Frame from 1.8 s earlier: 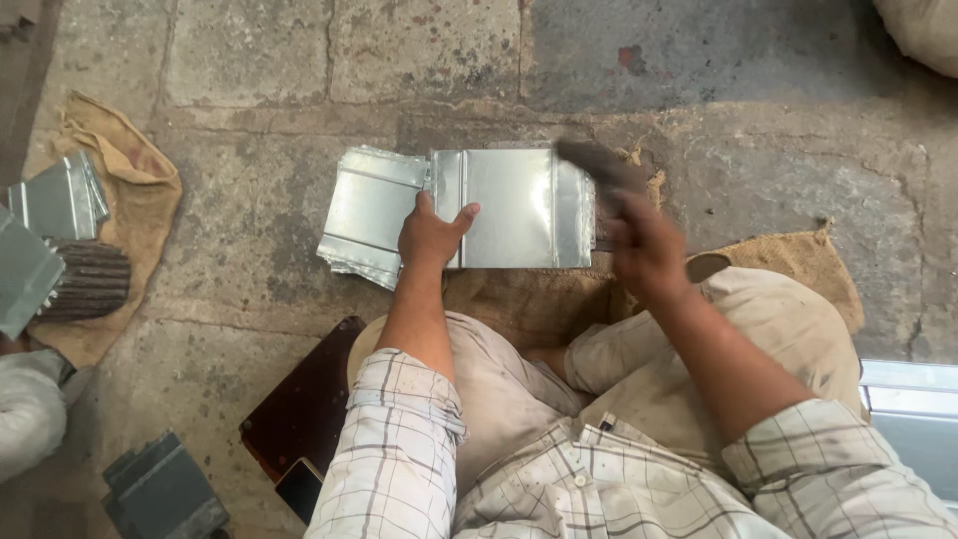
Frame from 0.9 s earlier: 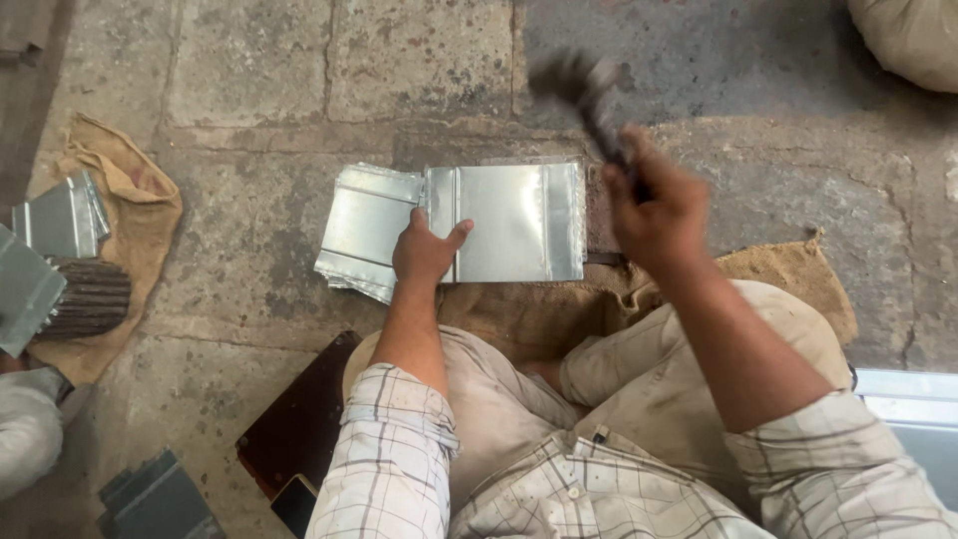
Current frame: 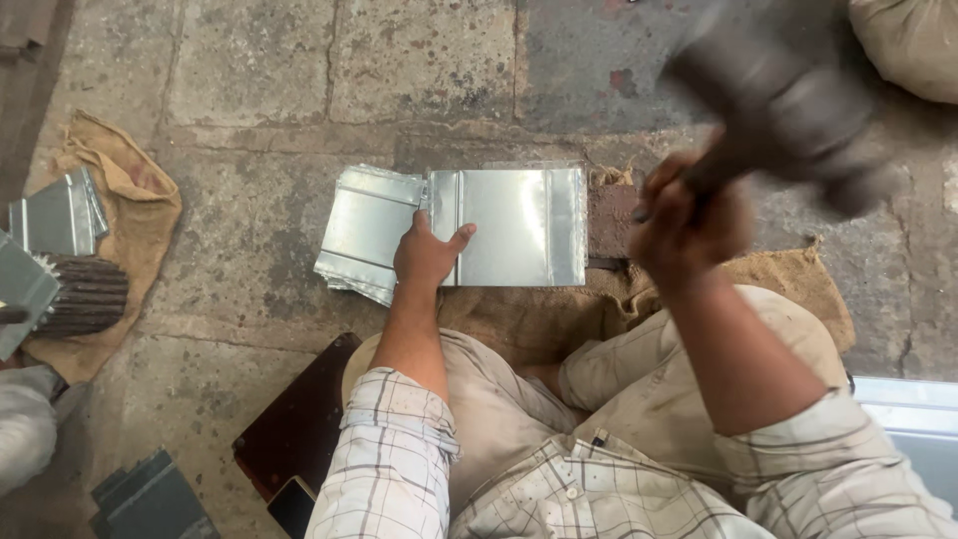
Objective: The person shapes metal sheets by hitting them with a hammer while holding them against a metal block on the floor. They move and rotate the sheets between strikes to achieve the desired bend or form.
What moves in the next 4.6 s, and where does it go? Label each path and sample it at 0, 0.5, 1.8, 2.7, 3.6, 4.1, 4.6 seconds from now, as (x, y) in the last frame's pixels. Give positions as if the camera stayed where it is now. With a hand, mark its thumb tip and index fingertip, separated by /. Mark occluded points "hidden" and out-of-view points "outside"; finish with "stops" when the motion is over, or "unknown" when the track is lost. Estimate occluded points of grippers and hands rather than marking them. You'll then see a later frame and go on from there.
ball-peen hammer: (737, 147) (685, 67) (630, 157) (626, 104) (675, 164) (682, 142) (642, 130)
left hand: (477, 228)/(421, 213) (477, 229)/(422, 214) (456, 218)/(413, 217) (455, 216)/(412, 215) (456, 215)/(417, 217) stops
right hand: (676, 192)/(678, 165) (668, 122)/(673, 88) (639, 185)/(644, 161) (642, 165)/(647, 142) (663, 201)/(664, 179) (661, 199)/(668, 182) (647, 193)/(657, 164)

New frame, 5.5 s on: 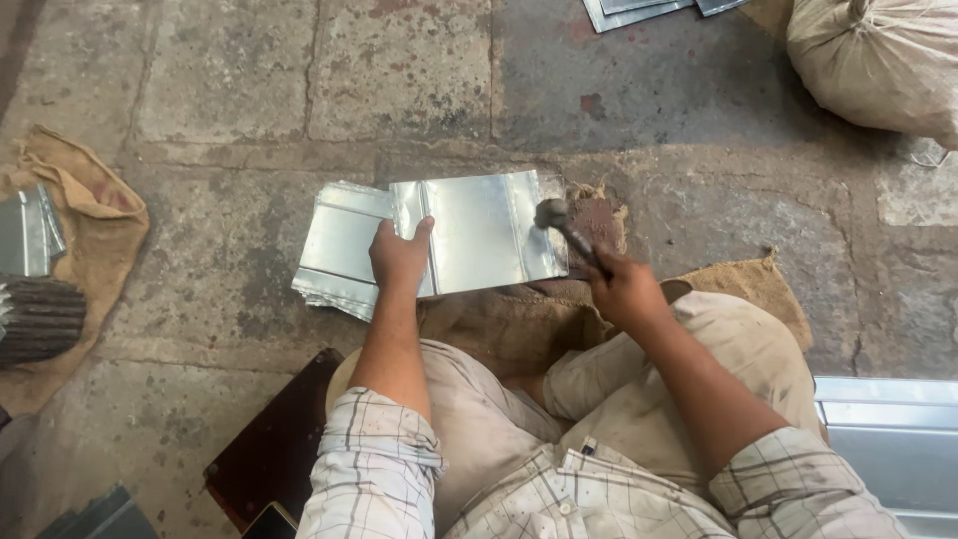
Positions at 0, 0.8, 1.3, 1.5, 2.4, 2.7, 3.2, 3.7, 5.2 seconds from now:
ball-peen hammer: (576, 240) (616, 186) (609, 202) (573, 251) (586, 234) (603, 249) (597, 253) (606, 276) (603, 258)
grooved metal sheet: (474, 234) (469, 229) (463, 225) (463, 224) (449, 217) (433, 214) (460, 222) (502, 241) (475, 219)
left hand: (430, 220)/(400, 227) (420, 217)/(401, 224) (412, 215)/(397, 224) (410, 215)/(396, 226) (382, 220)/(381, 228) (382, 235)/(384, 239) (395, 246)/(397, 238) (442, 268)/(438, 242) (444, 227)/(410, 246)
right hand: (591, 251)/(594, 232) (621, 235)/(629, 209) (611, 251)/(618, 229) (588, 275)/(594, 252) (591, 267)/(595, 261) (594, 258)/(596, 271) (573, 260)/(579, 268) (589, 268)/(589, 267) (614, 301)/(621, 287)

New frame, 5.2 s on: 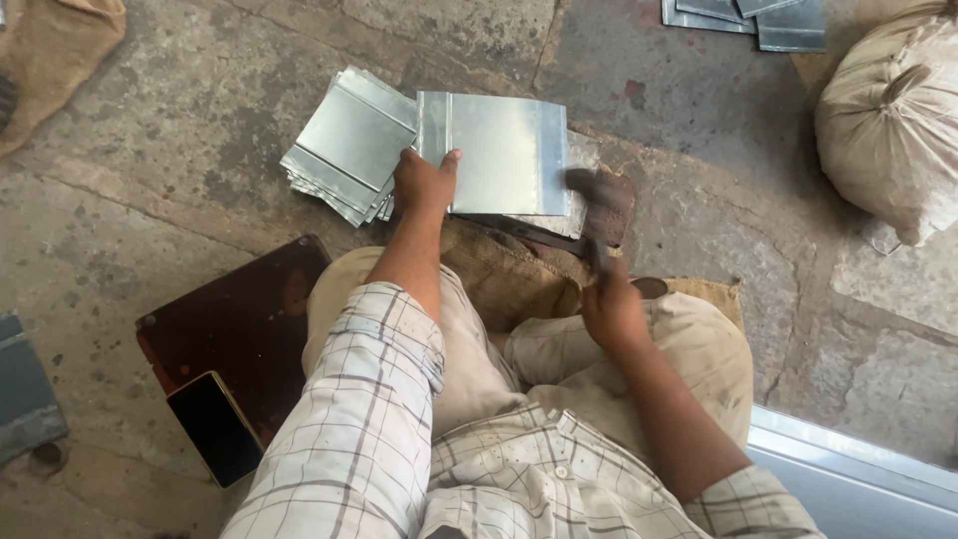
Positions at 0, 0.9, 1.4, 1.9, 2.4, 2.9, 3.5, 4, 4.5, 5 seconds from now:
ball-peen hammer: (602, 232) (749, 234) (747, 178) (697, 164) (609, 176) (579, 211) (581, 199) (582, 202) (583, 196) (586, 176)
grooved metal sheet: (493, 154) (498, 159) (499, 163) (502, 166) (504, 170) (504, 174) stops
left hand: (460, 150)/(417, 159) (464, 152)/(415, 151) (465, 153)/(415, 150) (464, 156)/(416, 152) (472, 159)/(418, 158) (470, 159)/(418, 160) stops
right hand: (598, 276)/(609, 265) (648, 264)/(656, 266) (668, 248)/(676, 240) (656, 245)/(661, 242) (615, 250)/(618, 244) (596, 260)/(606, 252) (593, 258)/(601, 248) (592, 252)/(608, 229) (602, 235)/(613, 219) (599, 232)/(609, 200)

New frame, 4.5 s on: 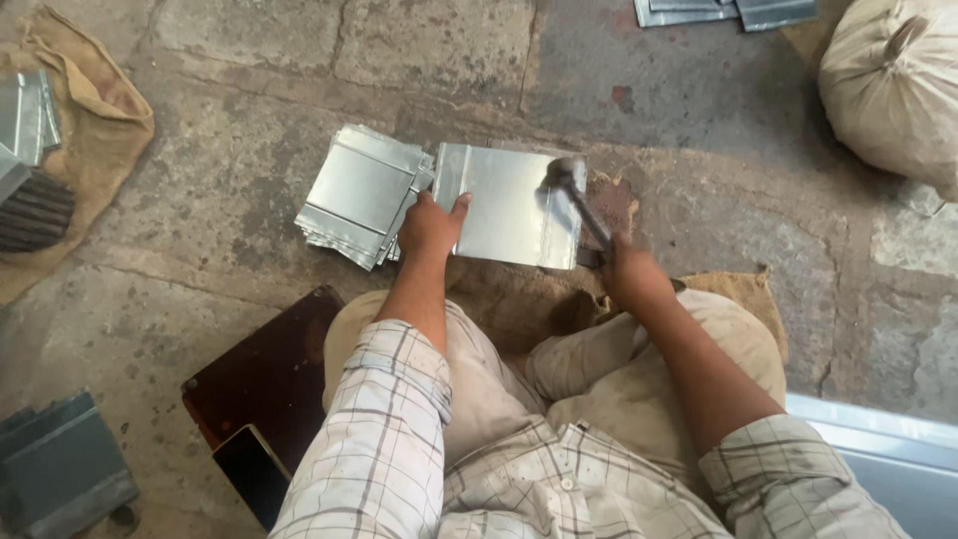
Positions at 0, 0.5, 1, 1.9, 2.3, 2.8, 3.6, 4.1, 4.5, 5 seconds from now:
ball-peen hammer: (584, 210) (584, 190) (593, 176) (607, 232) (606, 232) (611, 235) (626, 242) (922, 222) (591, 230) (626, 247)
grooved metal sheet: (507, 205) (505, 205) (502, 208) (466, 166) (492, 190) (502, 217) (495, 198) (485, 185) stops
left hand: (472, 199)/(429, 205) (469, 198)/(427, 205) (464, 197)/(427, 206) (429, 166)/(427, 174) (536, 190)/(529, 179) (516, 190)/(493, 172) (440, 171)/(428, 182) (453, 182)/(418, 197) stops
right hand: (609, 245)/(617, 228) (606, 242)/(611, 209) (599, 227)/(609, 198) (585, 266)/(591, 260) (585, 266)/(589, 264) (589, 258)/(593, 258) (609, 261)/(611, 261) (944, 232)/(915, 236) (614, 287)/(617, 277) (624, 285)/(632, 269)

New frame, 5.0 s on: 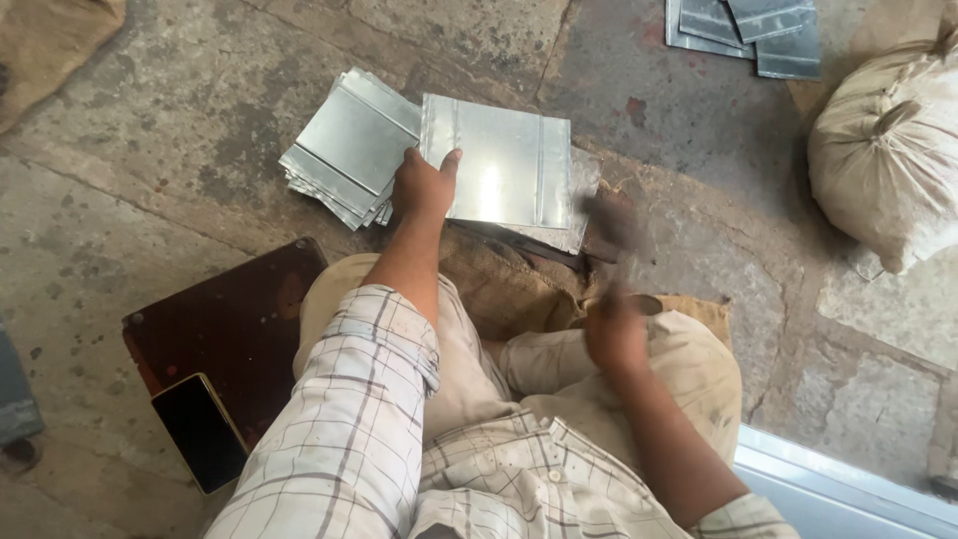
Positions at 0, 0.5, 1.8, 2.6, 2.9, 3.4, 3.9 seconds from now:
ball-peen hammer: (615, 255) (901, 378) (891, 368) (652, 234) (745, 149) (585, 218) (771, 295)
grooved metal sheet: (495, 162) (502, 162) (504, 168) (509, 174) stops
left hand: (460, 152)/(420, 160) (466, 156)/(422, 158) (468, 158)/(423, 159) (471, 161)/(427, 162) stops
right hand: (606, 291)/(617, 277) (789, 293)/(789, 295) (761, 277)/(783, 261) (634, 263)/(636, 259) (688, 255)/(691, 253) (601, 276)/(606, 268) (682, 256)/(682, 258)

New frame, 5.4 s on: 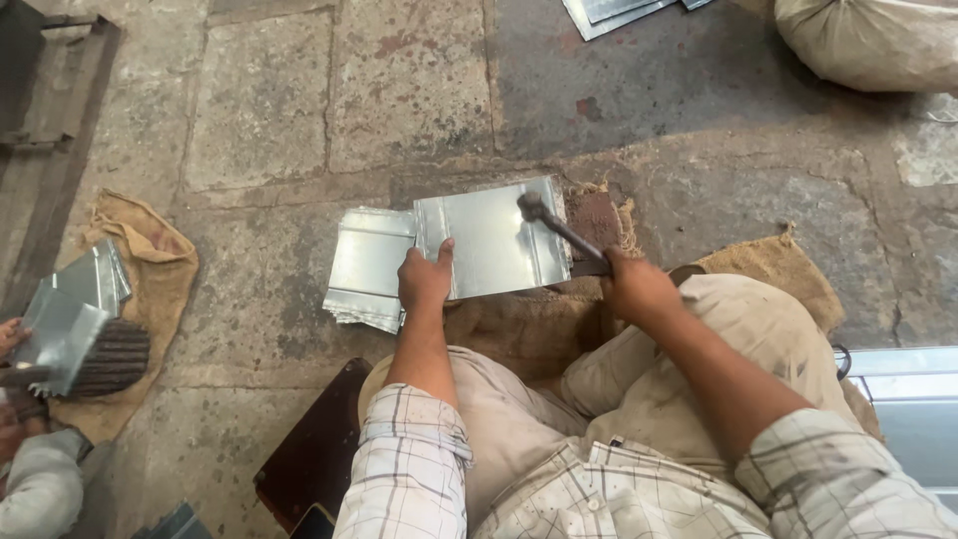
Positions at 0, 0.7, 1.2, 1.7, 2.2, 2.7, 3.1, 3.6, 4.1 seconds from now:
ball-peen hammer: (566, 234) (568, 218) (600, 191) (788, 135) (570, 124) (576, 193) (662, 74) (590, 129) (588, 141)
grooved metal sheet: (493, 238) (494, 243) (495, 242) (495, 244) (499, 243) (499, 245) (504, 246) (512, 238) (514, 238)
left hand: (452, 241)/(422, 256) (455, 244)/(424, 259) (454, 244)/(425, 260) (456, 245)/(426, 258) (459, 244)/(429, 258) (460, 245)/(430, 256) (464, 247)/(438, 257) (478, 242)/(433, 240) (478, 246)/(439, 244)
right hand: (604, 274)/(601, 255) (606, 259)/(609, 251) (606, 227)/(612, 218) (651, 166)/(658, 171) (609, 198)/(614, 191) (607, 241)/(607, 227) (632, 146)/(639, 128) (605, 168)/(611, 144) (599, 181)/(606, 153)

